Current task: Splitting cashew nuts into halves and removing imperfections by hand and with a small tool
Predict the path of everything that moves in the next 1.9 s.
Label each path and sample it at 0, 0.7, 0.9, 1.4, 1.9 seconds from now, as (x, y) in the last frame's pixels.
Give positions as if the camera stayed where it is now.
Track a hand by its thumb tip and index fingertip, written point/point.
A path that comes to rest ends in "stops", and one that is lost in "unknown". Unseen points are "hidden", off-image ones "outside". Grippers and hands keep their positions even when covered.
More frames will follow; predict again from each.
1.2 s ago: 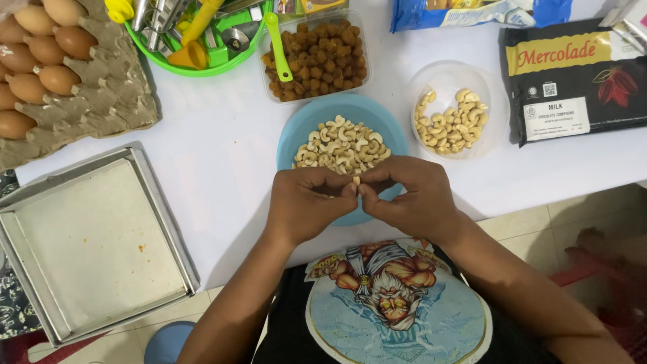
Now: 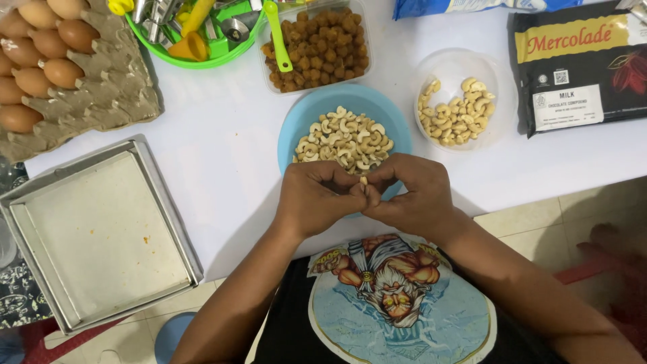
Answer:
right hand: (359, 184)/(371, 180) (362, 177)/(358, 170) (359, 177)/(360, 172) (362, 175)/(365, 174) (361, 179)/(364, 178)

